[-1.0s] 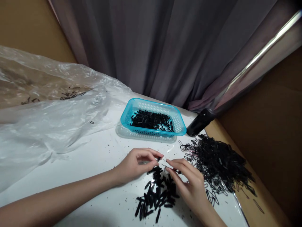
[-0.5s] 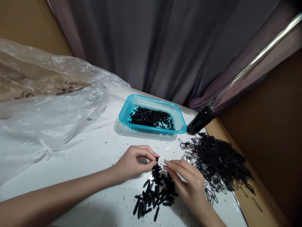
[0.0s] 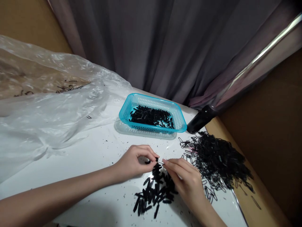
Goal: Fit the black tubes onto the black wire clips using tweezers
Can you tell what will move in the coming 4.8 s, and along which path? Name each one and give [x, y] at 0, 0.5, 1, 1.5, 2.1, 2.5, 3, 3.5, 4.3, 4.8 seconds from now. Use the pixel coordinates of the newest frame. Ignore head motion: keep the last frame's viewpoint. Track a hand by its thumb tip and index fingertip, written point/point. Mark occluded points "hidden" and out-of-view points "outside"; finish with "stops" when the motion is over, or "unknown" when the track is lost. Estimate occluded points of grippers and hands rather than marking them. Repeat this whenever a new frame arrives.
left hand: [156, 162]/[157, 166] [155, 162]/[156, 167] [155, 162]/[156, 167] [155, 164]/[156, 169] [155, 162]/[157, 168] [156, 164]/[158, 169] [155, 165]/[158, 170] [155, 165]/[157, 171] [154, 169]/[157, 175] [155, 164]/[157, 170]
right hand: [169, 167]/[161, 163] [169, 167]/[160, 162] [169, 166]/[160, 162] [170, 168]/[161, 164] [168, 172]/[159, 173] [172, 166]/[166, 164] [170, 167]/[163, 166] [170, 167]/[162, 165] [170, 169]/[161, 169] [172, 167]/[164, 166]

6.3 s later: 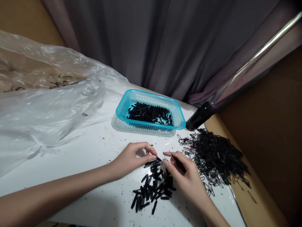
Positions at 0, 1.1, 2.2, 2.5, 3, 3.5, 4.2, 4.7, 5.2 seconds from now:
black tweezers: [178, 163] [179, 167] [177, 170] [176, 171] [177, 169] [174, 172] [172, 184] [178, 194] [184, 199]
short black tube: [159, 159] [160, 168] [160, 165] [157, 164] [159, 173] [160, 174] [157, 166] [156, 184] hidden
left hand: [155, 155]/[155, 156] [162, 169]/[159, 170] [163, 167]/[155, 171] [161, 162]/[156, 167] [163, 171]/[156, 175] [162, 171]/[156, 177] [161, 172]/[153, 173] [154, 193]/[149, 186] unknown
right hand: [165, 161]/[162, 157] [166, 167]/[165, 170] [162, 164]/[169, 176] [156, 173]/[162, 173] [158, 178]/[162, 178] [161, 180]/[164, 177] [167, 173]/[157, 170] [161, 191]/[159, 200] [161, 218]/outside

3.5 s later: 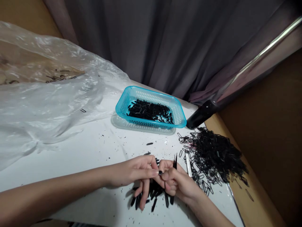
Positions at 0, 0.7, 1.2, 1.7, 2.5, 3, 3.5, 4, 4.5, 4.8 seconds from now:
black tweezers: [175, 170] [172, 183] [178, 193] [185, 198] [205, 145] [212, 145] [183, 165] [183, 167] [178, 163] [173, 156]
short black tube: [160, 172] [158, 165] [157, 182] hidden hidden hidden [160, 162] [161, 163] [155, 161] [155, 157]
black wire clip: hidden hidden hidden hidden hidden [202, 139] [162, 161] [163, 162] hidden hidden
left hand: [163, 170]/[156, 175] [162, 170]/[153, 171] [155, 191]/[149, 184] unknown
right hand: [161, 178]/[165, 175] [168, 172]/[157, 168] [161, 190]/[160, 198] [162, 217]/outside [199, 141]/[197, 136] [204, 139]/[205, 137] [167, 159]/[162, 158] [165, 161]/[160, 163] [167, 159]/[167, 148] [174, 158]/[170, 154]

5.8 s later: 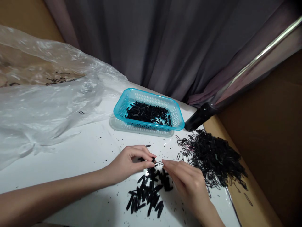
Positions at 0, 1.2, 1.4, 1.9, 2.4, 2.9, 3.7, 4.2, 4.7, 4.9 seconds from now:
black tweezers: [166, 165] [171, 167] [170, 166] [168, 167] [162, 177] [175, 167] [174, 166] [174, 166] [170, 167] [169, 167]
short black tube: [153, 160] [154, 162] [154, 162] [154, 164] [153, 155] [148, 144] stops
short black tube: hidden hidden hidden hidden hidden [143, 157] [144, 157] [151, 160] stops
left hand: [154, 164]/[154, 166] [154, 166]/[153, 170] [153, 166]/[152, 170] [153, 167]/[152, 171] [152, 158]/[150, 163] [144, 145]/[145, 144] [148, 160]/[148, 159] [152, 161]/[153, 161] stops
right hand: [171, 171]/[159, 163] [171, 170]/[164, 165] [170, 170]/[162, 165] [169, 171]/[161, 168] [167, 180]/[157, 177] [170, 168]/[166, 165] [169, 165]/[163, 163] [169, 166]/[164, 163] [165, 167]/[159, 164] [166, 167]/[158, 164]

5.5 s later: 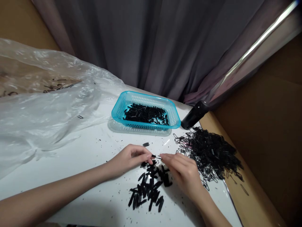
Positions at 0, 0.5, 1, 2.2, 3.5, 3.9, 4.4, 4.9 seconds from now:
black tweezers: [163, 160] [168, 161] [167, 161] [172, 167] [171, 162] [170, 164] [169, 157] [166, 162]
short black tube: [153, 156] [149, 152] [148, 155] hidden hidden hidden hidden hidden
short black tube: hidden hidden hidden hidden [150, 160] [153, 163] [149, 156] [152, 154]
left hand: [153, 156]/[152, 163] [149, 156]/[142, 155] [151, 148]/[144, 156] [149, 163]/[152, 160] [148, 161]/[148, 162] [153, 163]/[153, 167] [149, 157]/[142, 164] [150, 156]/[152, 159]
right hand: [168, 162]/[158, 160] [167, 162]/[159, 158] [164, 164]/[159, 159] [160, 166]/[157, 164] [161, 159]/[159, 156] [158, 162]/[156, 164] [163, 157]/[159, 153] [164, 164]/[159, 158]

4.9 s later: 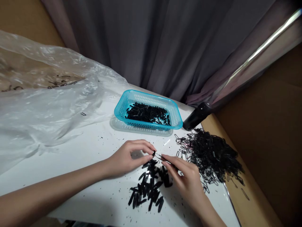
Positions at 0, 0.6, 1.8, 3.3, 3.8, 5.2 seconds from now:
left hand: [151, 156]/[154, 159] [150, 155]/[152, 158] [152, 155]/[152, 160] [153, 157]/[153, 161] [152, 156]/[154, 160] [152, 157]/[149, 163]

